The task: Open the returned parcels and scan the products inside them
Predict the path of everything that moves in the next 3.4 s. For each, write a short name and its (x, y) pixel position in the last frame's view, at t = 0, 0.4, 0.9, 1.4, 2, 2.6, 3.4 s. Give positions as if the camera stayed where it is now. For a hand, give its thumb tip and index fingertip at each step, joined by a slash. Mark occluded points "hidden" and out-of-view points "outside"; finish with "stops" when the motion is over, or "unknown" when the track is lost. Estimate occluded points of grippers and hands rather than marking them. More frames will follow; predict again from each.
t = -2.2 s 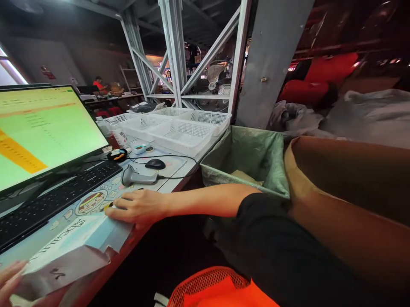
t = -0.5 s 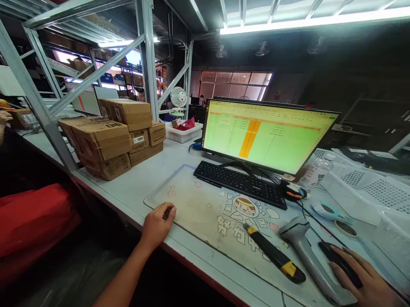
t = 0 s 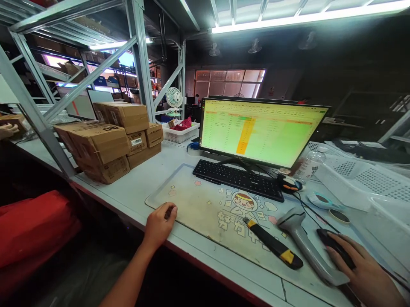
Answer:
left hand: (175, 207)/(176, 209) (176, 208)/(175, 209) (175, 208)/(175, 209) (175, 209)/(175, 209) (175, 208)/(174, 209) (175, 208)/(175, 209) (133, 240)/(136, 240)
right hand: (331, 249)/(323, 229) (330, 251)/(325, 237) (335, 249)/(331, 237) (339, 252)/(333, 239) (340, 252)/(333, 239) (334, 251)/(331, 239) (302, 247)/(294, 233)

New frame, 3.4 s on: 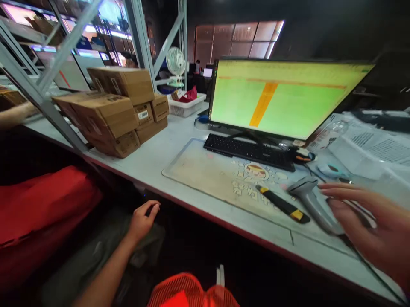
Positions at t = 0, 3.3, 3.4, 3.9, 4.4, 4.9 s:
grey barcode scanner: (315, 205) (296, 187) (317, 187) (296, 220) (321, 199) (323, 212)
small cardboard box: hidden (217, 179) (220, 178) (228, 185) (221, 176) (221, 175)
left hand: (158, 204)/(160, 204) (202, 194)/(208, 176) (204, 192)/(210, 169) (218, 210)/(222, 183) (215, 190)/(204, 160) (214, 187)/(201, 159)
right hand: (333, 206)/(323, 195) (300, 187)/(324, 202) (307, 195)/(333, 208) (293, 221)/(290, 215) (306, 193)/(312, 194) (270, 162)/(271, 164)

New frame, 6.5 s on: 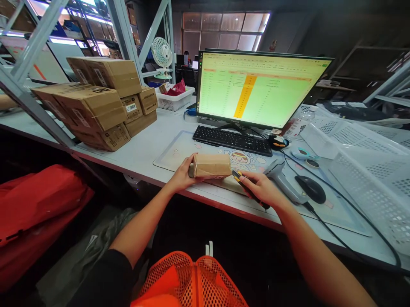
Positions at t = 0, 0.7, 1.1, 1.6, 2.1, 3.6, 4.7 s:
black and yellow utility knife: (250, 189) (225, 164) (218, 172) (228, 162) (226, 169) (249, 185) (249, 185)
small cardboard box: (212, 166) (199, 161) (199, 163) (206, 167) (208, 171) (205, 168) (207, 174)
left hand: (204, 179)/(197, 153) (201, 169)/(202, 149) (202, 170)/(202, 150) (203, 178)/(194, 151) (201, 180)/(196, 154) (204, 174)/(204, 169) (202, 168)/(204, 169)
right hand: (238, 178)/(234, 178) (225, 167)/(216, 153) (222, 177)/(213, 163) (235, 166)/(220, 155) (237, 173)/(221, 165) (207, 147)/(217, 157) (213, 150)/(217, 158)

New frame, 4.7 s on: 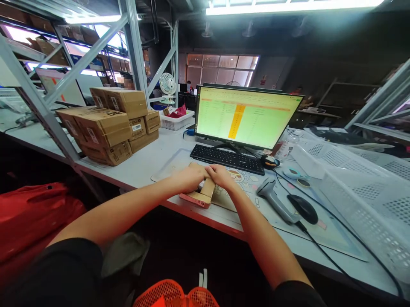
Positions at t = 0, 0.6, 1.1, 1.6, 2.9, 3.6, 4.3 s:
grey barcode scanner: (275, 200) (275, 200) (275, 200) (275, 200) (275, 200) (263, 194) (244, 198)
small cardboard box: (200, 190) (271, 275) hidden hidden hidden hidden hidden
round pink container: hidden hidden hidden (199, 188) (234, 176) (210, 189) (212, 196)
right hand: (206, 167)/(210, 175) (292, 242)/(295, 262) unknown

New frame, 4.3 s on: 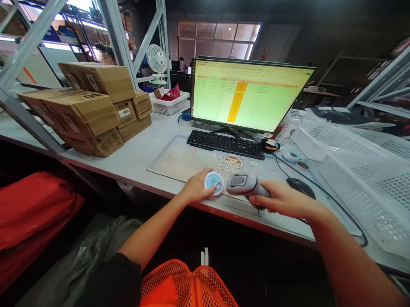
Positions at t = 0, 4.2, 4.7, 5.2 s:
grey barcode scanner: (247, 185) hidden hidden (267, 180)
larger printed cardboard box: hidden (121, 268) (57, 289) (177, 154)
left hand: (215, 187)/(213, 172) (130, 269)/(123, 253) (40, 298)/(47, 257) (172, 161)/(167, 135)

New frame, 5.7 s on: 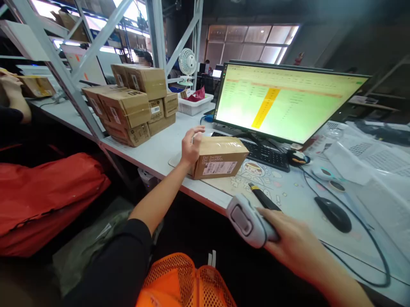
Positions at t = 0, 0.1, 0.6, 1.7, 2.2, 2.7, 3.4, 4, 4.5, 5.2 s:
grey barcode scanner: (251, 223) (242, 218) (295, 189) (301, 182) stops
black and yellow utility knife: (264, 199) (264, 199) (264, 199) (264, 199) (264, 199) (264, 199) (274, 189) (284, 205) (259, 171) (256, 183)
larger printed cardboard box: (220, 158) (219, 157) (218, 159) (219, 160) (218, 161) (217, 161) (221, 172) (223, 169) (223, 155) (227, 154)
left hand: (202, 133)/(205, 131) (194, 138)/(195, 131) (206, 171)/(192, 146) (206, 172)/(193, 147) (206, 172)/(193, 148) (205, 173)/(194, 149) (206, 182)/(205, 167) (207, 177)/(202, 157) (210, 168)/(218, 137) (215, 167)/(221, 138)
right hand: (264, 233)/(252, 212) (256, 230)/(245, 212) (292, 195)/(298, 195) (265, 150)/(263, 144) (291, 148)/(288, 133) (275, 193)/(267, 175) (274, 178)/(264, 165) (282, 191)/(268, 177) (258, 178)/(255, 153) (259, 196)/(248, 167)

